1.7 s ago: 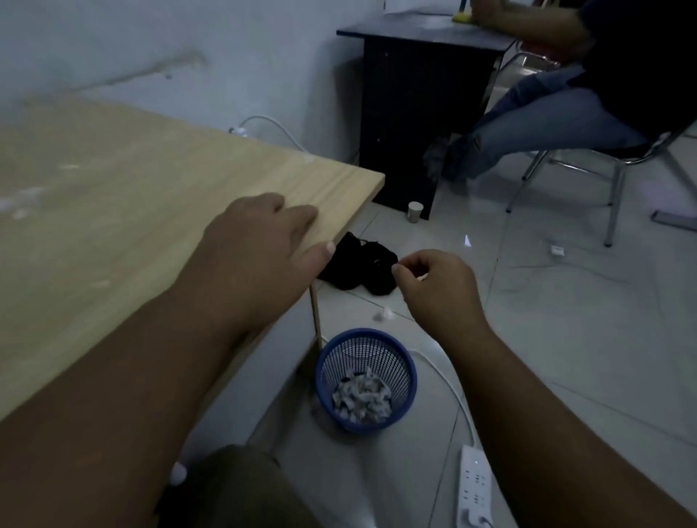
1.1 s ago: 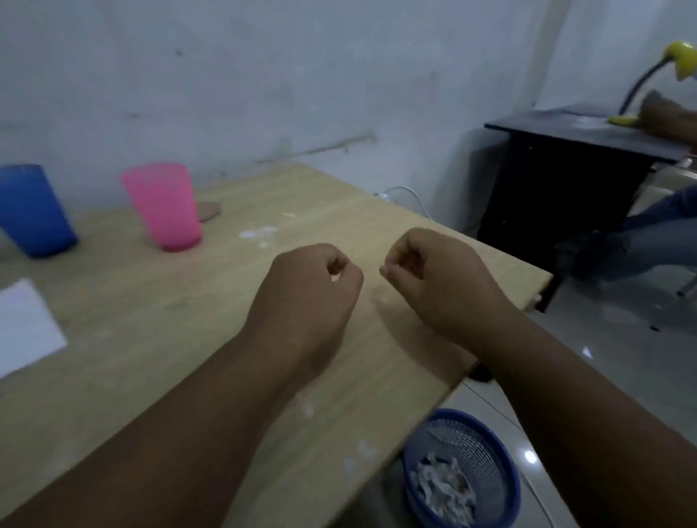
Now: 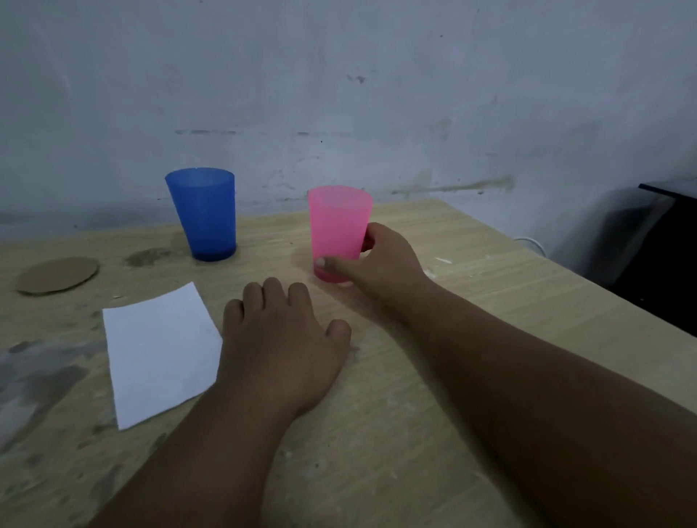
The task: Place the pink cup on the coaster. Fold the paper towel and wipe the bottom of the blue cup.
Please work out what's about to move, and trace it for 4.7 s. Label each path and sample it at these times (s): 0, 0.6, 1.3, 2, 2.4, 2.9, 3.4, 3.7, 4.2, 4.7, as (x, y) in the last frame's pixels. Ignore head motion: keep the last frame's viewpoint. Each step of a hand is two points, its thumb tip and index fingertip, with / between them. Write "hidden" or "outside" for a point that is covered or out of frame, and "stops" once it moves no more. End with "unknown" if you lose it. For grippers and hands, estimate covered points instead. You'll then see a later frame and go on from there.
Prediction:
pink plastic cup: (339, 233) (348, 205) stops
white paper towel sheet: (161, 352) (161, 352) (161, 352) (157, 347) (160, 339) (85, 326) (95, 367) (97, 359) (91, 348) (89, 340)
left hand: (340, 312)/(307, 293) (336, 304)/(305, 286) (331, 304)/(303, 296) (38, 337)/(59, 321) (79, 353)/(67, 313) (16, 316)/(40, 290) (17, 353)/(43, 343) (20, 353)/(48, 321) (28, 323)/(14, 295) (35, 337)/(28, 336)
right hand: (320, 261)/(345, 238) (330, 225)/(357, 210) (334, 212)/(381, 198) (160, 326)/(201, 319) (174, 320)/(191, 287) (113, 314)/(130, 294) (155, 324)/(114, 324) (134, 310)/(127, 305) (136, 317)/(149, 278) (134, 300)/(152, 284)

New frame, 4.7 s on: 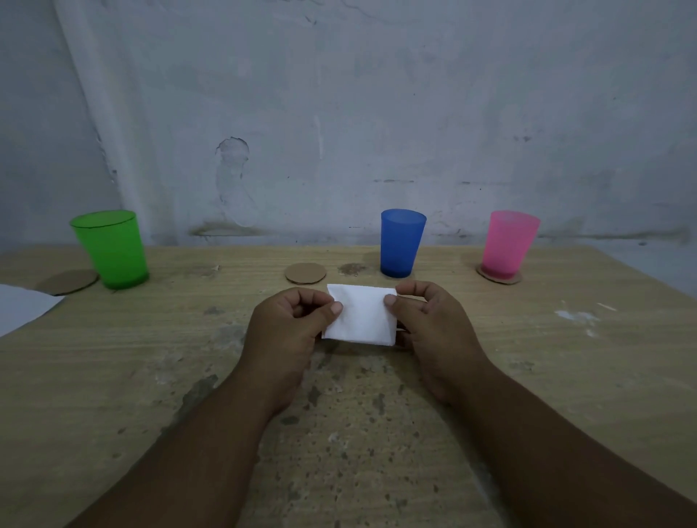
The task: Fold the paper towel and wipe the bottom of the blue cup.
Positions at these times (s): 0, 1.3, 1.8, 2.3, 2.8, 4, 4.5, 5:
blue plastic cup: (401, 243) (401, 243) (402, 241) (400, 223) (397, 234) (395, 222) (404, 219) (407, 217)
white paper towel sheet: (362, 315) (468, 253) (445, 262) (439, 259) (418, 269) (419, 266) (414, 270) (422, 263)
left hand: (339, 306)/(336, 305) (394, 245)/(373, 236) (421, 246)/(388, 227) (415, 228)/(390, 213) (410, 246)/(387, 223) (406, 224)/(386, 214) (412, 226)/(396, 210) (413, 223)/(398, 209)
right hand: (386, 294)/(392, 286) (472, 250)/(482, 242) (457, 262)/(455, 246) (454, 256)/(446, 248) (419, 255)/(408, 254) (425, 268)/(417, 255) (420, 263)/(402, 249) (420, 250)/(411, 235)

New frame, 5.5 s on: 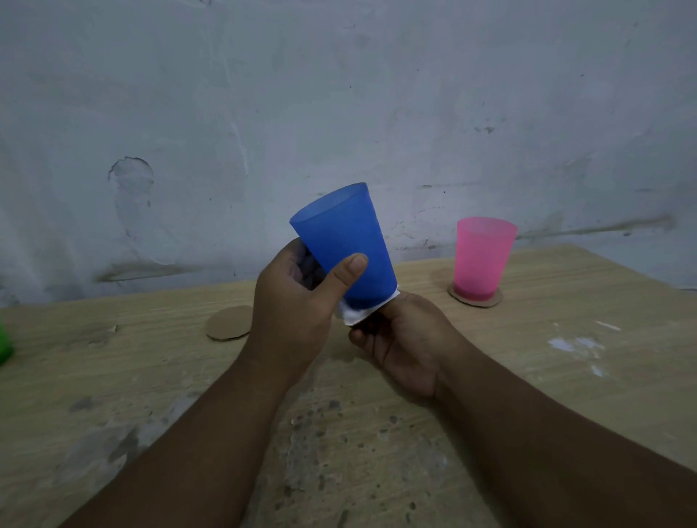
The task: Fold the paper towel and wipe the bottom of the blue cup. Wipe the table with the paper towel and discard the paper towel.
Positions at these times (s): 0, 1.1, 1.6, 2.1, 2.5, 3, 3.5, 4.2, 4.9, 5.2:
blue plastic cup: (347, 246) (323, 246) (317, 250) (318, 247) (309, 246) (323, 249) (306, 248) (283, 295) stops
white paper towel sheet: (365, 310) (391, 295) (374, 295) (366, 296) (335, 324) (349, 315) (364, 307) (395, 295) (393, 286) (397, 283)
left hand: (356, 261)/(342, 231) (337, 258)/(320, 234) (333, 262)/(312, 237) (339, 265)/(309, 235) (331, 259)/(299, 234) (345, 259)/(313, 234) (326, 260)/(302, 240) (307, 301)/(264, 275) (370, 369)/(364, 337) (377, 381)/(345, 318)
right hand: (355, 299)/(340, 289) (377, 293)/(368, 311) (366, 298)/(353, 284) (362, 290)/(353, 282) (344, 307)/(333, 313) (354, 311)/(340, 297) (367, 310)/(347, 307) (400, 294)/(391, 301) (400, 275)/(390, 294) (409, 274)/(399, 282)

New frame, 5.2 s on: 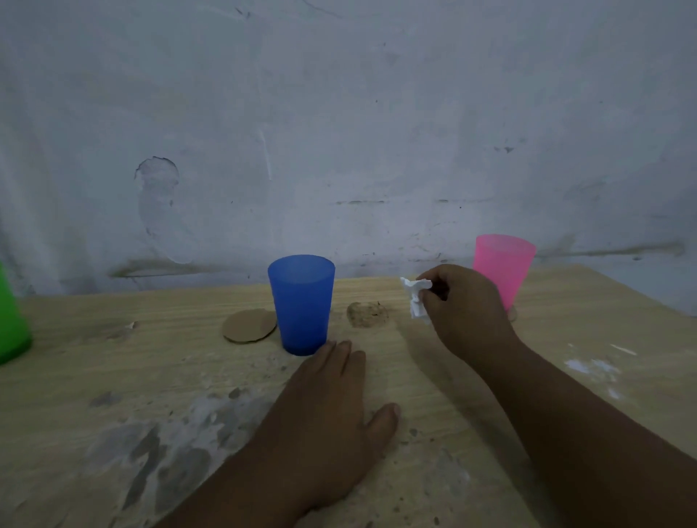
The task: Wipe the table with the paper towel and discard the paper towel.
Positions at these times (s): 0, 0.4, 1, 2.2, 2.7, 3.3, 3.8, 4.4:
white paper towel sheet: (417, 295) (391, 302) (356, 300) (347, 303) (346, 303) (371, 304) (376, 315) (388, 306)
right hand: (430, 287)/(419, 294) (392, 299)/(395, 309) (358, 297)/(352, 296) (360, 301)/(346, 300) (360, 303)/(345, 301) (386, 306)/(381, 303) (376, 311)/(381, 310) (394, 294)/(396, 307)

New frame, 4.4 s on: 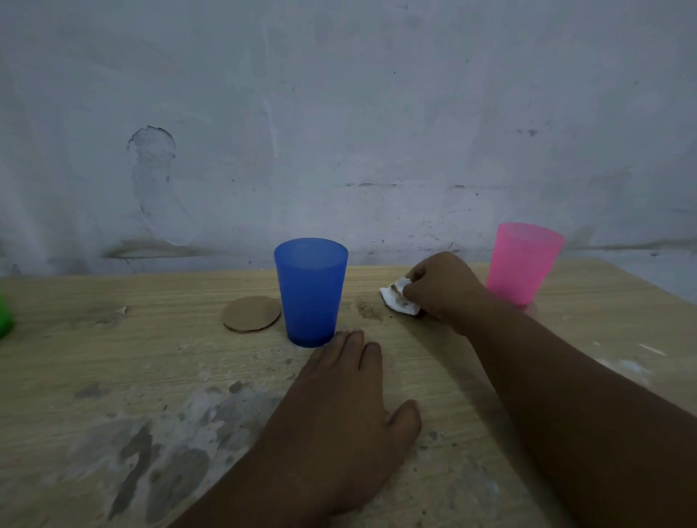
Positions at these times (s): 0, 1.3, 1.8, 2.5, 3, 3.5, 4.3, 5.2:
white paper towel sheet: (400, 297) (379, 316) (372, 292) (359, 308) (360, 304) (376, 315) (389, 288) (370, 292)
right hand: (406, 284)/(408, 298) (371, 309)/(376, 313) (371, 285)/(378, 288) (367, 296)/(354, 298) (363, 295)/(354, 296) (375, 310)/(365, 310) (395, 287)/(386, 288) (370, 285)/(368, 284)

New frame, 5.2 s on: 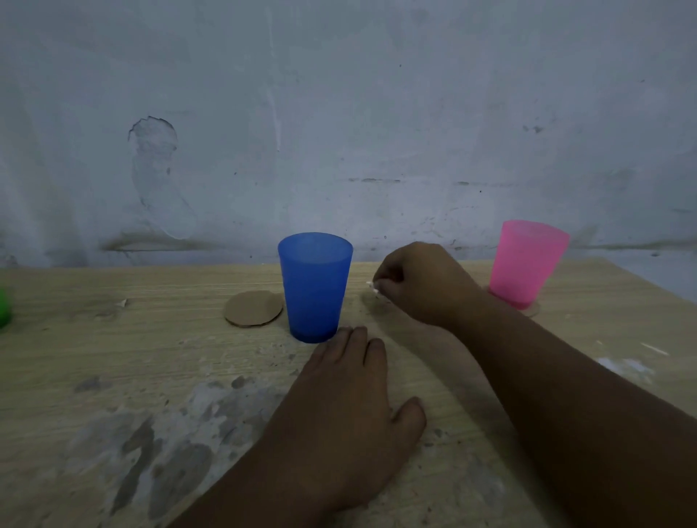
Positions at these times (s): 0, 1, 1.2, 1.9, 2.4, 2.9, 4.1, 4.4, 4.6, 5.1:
white paper towel sheet: (374, 288) (383, 287) (390, 293) (376, 288) (363, 286) (359, 298) (364, 312) (394, 294) (388, 298) (365, 295)
right hand: (374, 281)/(371, 280) (392, 277)/(387, 288) (401, 278)/(398, 290) (374, 282)/(376, 283) (348, 285)/(350, 286) (363, 295)/(356, 293) (367, 307)/(359, 304) (394, 291)/(392, 293) (390, 294)/(388, 296) (367, 293)/(363, 293)

